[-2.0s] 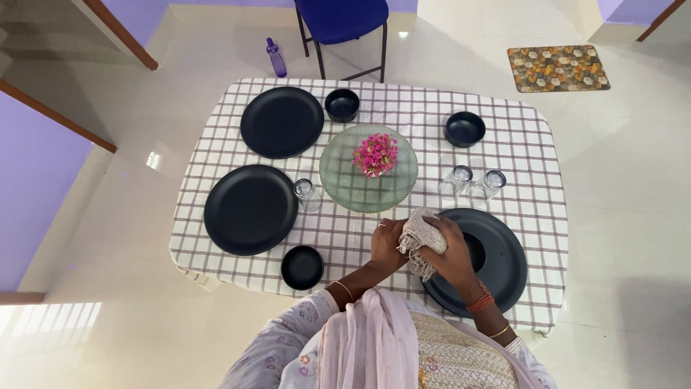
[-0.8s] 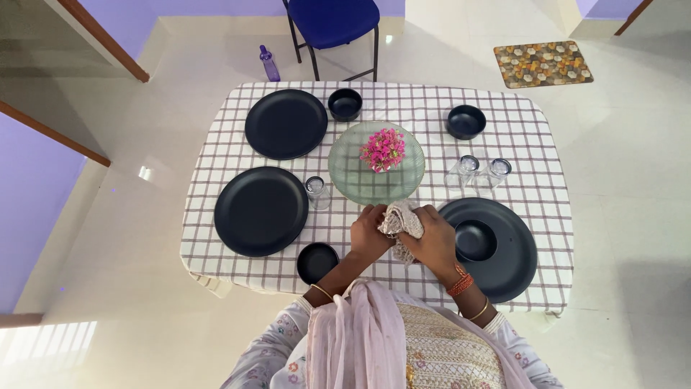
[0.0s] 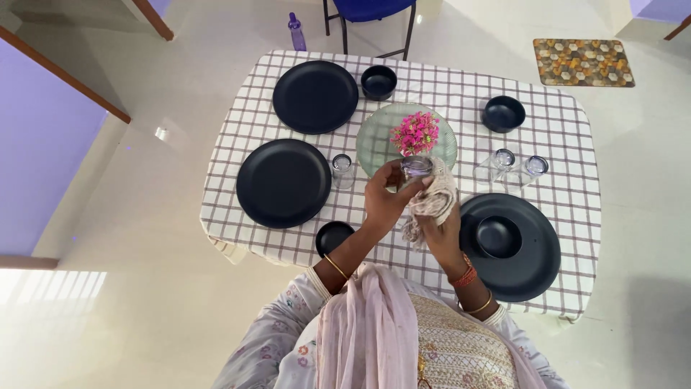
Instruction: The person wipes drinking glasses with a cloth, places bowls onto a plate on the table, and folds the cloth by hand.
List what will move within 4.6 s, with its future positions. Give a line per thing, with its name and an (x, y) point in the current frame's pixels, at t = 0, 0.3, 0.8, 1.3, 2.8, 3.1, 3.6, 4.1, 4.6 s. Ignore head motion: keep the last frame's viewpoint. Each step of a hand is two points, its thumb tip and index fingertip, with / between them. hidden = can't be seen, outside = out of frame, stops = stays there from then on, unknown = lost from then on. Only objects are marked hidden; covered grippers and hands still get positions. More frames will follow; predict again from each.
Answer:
clear drinking glass: (417, 176) (420, 185) (422, 205) (430, 185) (413, 198) (407, 195) (412, 191) (404, 183) (431, 216)
beige fringed cloth: (434, 199) (438, 202) (451, 214) (448, 201) (438, 200) (438, 207) (442, 199) (432, 206) (442, 189)
left hand: (422, 184)/(406, 167) (426, 192)/(417, 175) (424, 181)/(418, 178) (431, 186)/(419, 169) (412, 179)/(407, 176) (394, 162)/(402, 170) (412, 174)/(408, 170) (400, 175)/(392, 165) (442, 237)/(427, 191)
right hand: (422, 209)/(431, 186) (422, 215)/(427, 190) (442, 213)/(431, 209) (433, 208)/(465, 171) (434, 202)/(426, 188) (432, 211)/(421, 200) (434, 206)/(439, 166) (440, 200)/(423, 197) (450, 201)/(433, 190)

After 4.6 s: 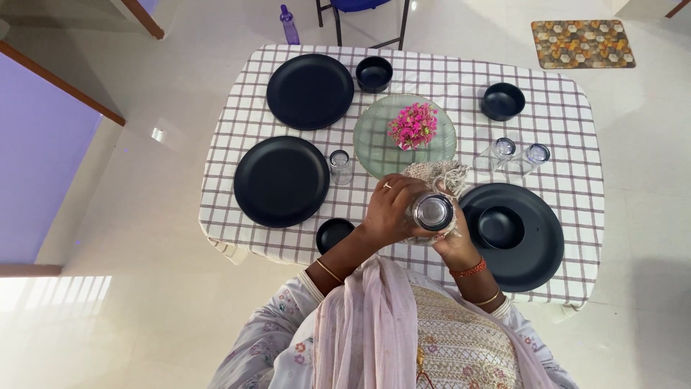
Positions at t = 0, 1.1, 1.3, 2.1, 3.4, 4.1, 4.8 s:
clear drinking glass: (430, 213) (406, 200) (403, 195) (411, 212) (405, 217) (391, 188) (394, 171)
beige fringed cloth: (441, 184) (452, 191) (449, 192) (435, 222) (432, 201) (436, 197) (425, 216)
left hand: (442, 234)/(425, 187) (408, 185)/(419, 178) (404, 185)/(410, 172) (424, 222)/(423, 198) (404, 215)/(419, 191) (387, 174)/(395, 169) (384, 154)/(388, 152)
right hand: (449, 196)/(432, 185) (473, 186)/(458, 179) (469, 187)/(454, 179) (426, 210)/(424, 192) (437, 191)/(445, 164) (437, 202)/(449, 178) (427, 209)/(436, 185)

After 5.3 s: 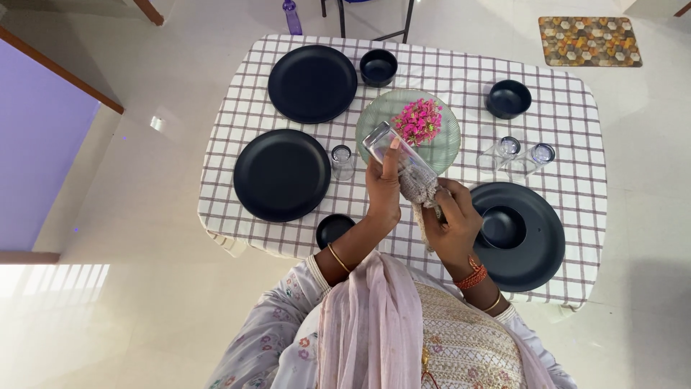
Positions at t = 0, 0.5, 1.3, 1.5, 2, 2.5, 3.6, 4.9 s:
clear drinking glass: (401, 162) (418, 161) (393, 169) (402, 163) (393, 172) (392, 174) (409, 164) (383, 169)
beige fringed cloth: (423, 197) (435, 226) (420, 217) (427, 223) (425, 232) (416, 226) (431, 234) (407, 180)
left hand: (394, 145)/(397, 139) (425, 163)/(418, 153) (396, 153)/(393, 150) (407, 162)/(397, 150) (405, 174)/(403, 161) (399, 169)/(395, 161) (407, 175)/(411, 163) (382, 177)/(375, 160)
right hand: (428, 203)/(435, 189) (441, 200)/(431, 184) (416, 198)/(429, 168) (426, 194)/(421, 176) (419, 200)/(400, 193) (408, 199)/(409, 178) (436, 199)/(411, 190) (405, 201)/(427, 163)

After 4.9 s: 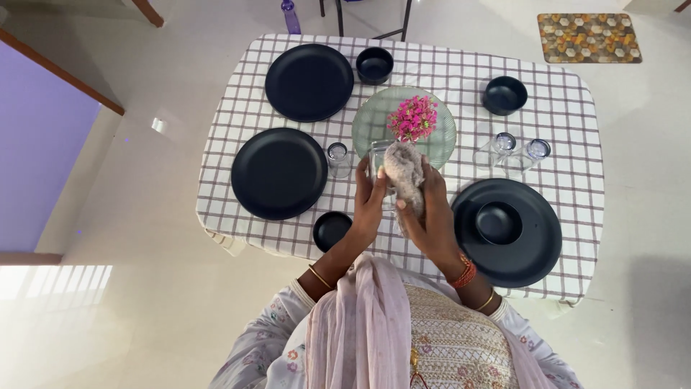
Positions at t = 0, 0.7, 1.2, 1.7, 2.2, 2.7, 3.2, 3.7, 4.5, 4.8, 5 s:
clear drinking glass: (381, 168) (388, 171) (404, 180) (410, 175) (408, 180) (412, 182) (432, 189) (388, 169) (361, 175) (345, 175) (329, 163)
beige fringed cloth: (405, 178) (410, 176) (434, 171) (441, 178) (444, 171) (420, 219) (432, 234) (419, 221) (418, 207) (411, 210) (411, 210)
left hand: (381, 176)/(373, 158) (388, 179)/(380, 156) (394, 175)/(389, 155) (408, 181)/(407, 167) (414, 186)/(410, 173) (428, 201)/(396, 162) (436, 214)/(416, 169) (406, 186)/(379, 159) (377, 193)/(353, 163) (364, 191)/(341, 161) (348, 182)/(326, 150)
right hand: (403, 199)/(425, 161) (409, 195)/(432, 161) (436, 172)/(439, 148) (434, 186)/(466, 157) (442, 173)/(449, 152) (436, 177)/(410, 172) (424, 199)/(408, 202) (406, 214)/(414, 205) (393, 211)/(399, 184) (377, 203)/(373, 176) (347, 185)/(349, 139)

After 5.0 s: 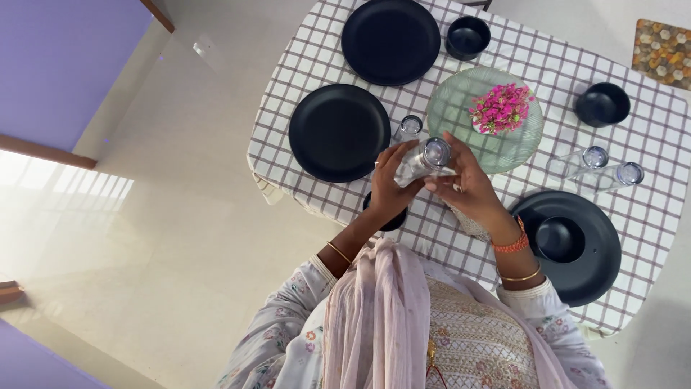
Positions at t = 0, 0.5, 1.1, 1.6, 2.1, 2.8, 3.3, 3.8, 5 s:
clear drinking glass: (423, 161) (399, 115) (431, 61) (433, 70) (435, 74) (427, 78) (427, 76) (427, 70) (427, 70)
left hand: (427, 181)/(414, 143) (404, 136)/(387, 93) (409, 92)/(414, 55) (419, 98)/(419, 80) (407, 90)/(410, 90) (388, 86)/(381, 89) (389, 88)/(386, 85) (413, 188)/(418, 179) (522, 280)/(520, 275)
right hand: (431, 186)/(444, 136) (390, 125)/(403, 80) (419, 68)/(428, 36) (427, 73)/(433, 47) (426, 78)/(432, 52) (419, 82)/(428, 56) (420, 76)/(439, 40) (476, 181)/(475, 172) (577, 262)/(587, 255)

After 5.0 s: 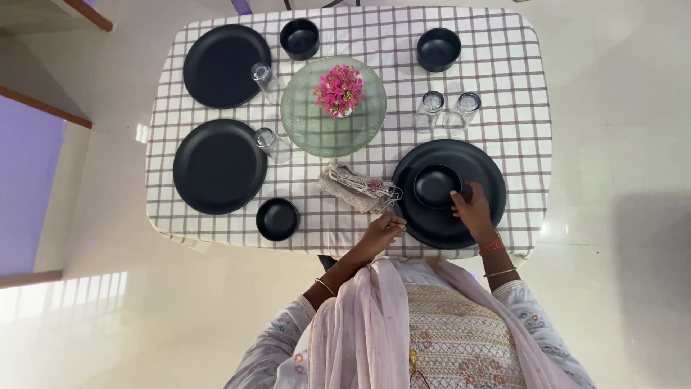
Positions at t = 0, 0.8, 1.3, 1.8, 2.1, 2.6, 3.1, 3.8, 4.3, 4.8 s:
small black bowl: (438, 50) (438, 50) (438, 50) (438, 50) (438, 50) (455, 54) (511, 129) (487, 162) (483, 167) (496, 175)
large black plate: (449, 193) (452, 189) (450, 190) (449, 183) (446, 177) (442, 171) (446, 177) (446, 173) (448, 177) (459, 185)
small black bowl: (436, 186) (441, 186) (437, 187) (434, 169) (434, 169) (434, 169) (434, 169) (434, 169) (434, 169) (446, 178)
left hand: (401, 227)/(403, 223) (414, 211)/(401, 199) (405, 205)/(390, 199) (399, 191)/(389, 188) (395, 182)/(385, 179) (398, 173)/(386, 170) (405, 175)/(391, 156) (403, 188)/(387, 179) (403, 191)/(385, 183) (416, 200)/(399, 189)
right hand: (452, 193)/(464, 184) (487, 168)/(494, 163) (492, 150)/(498, 161) (475, 79)/(473, 78) (453, 69)/(457, 48) (460, 73)/(466, 67) (509, 154)/(517, 150) (495, 188)/(498, 175) (505, 179)/(503, 174) (508, 191)/(516, 182)

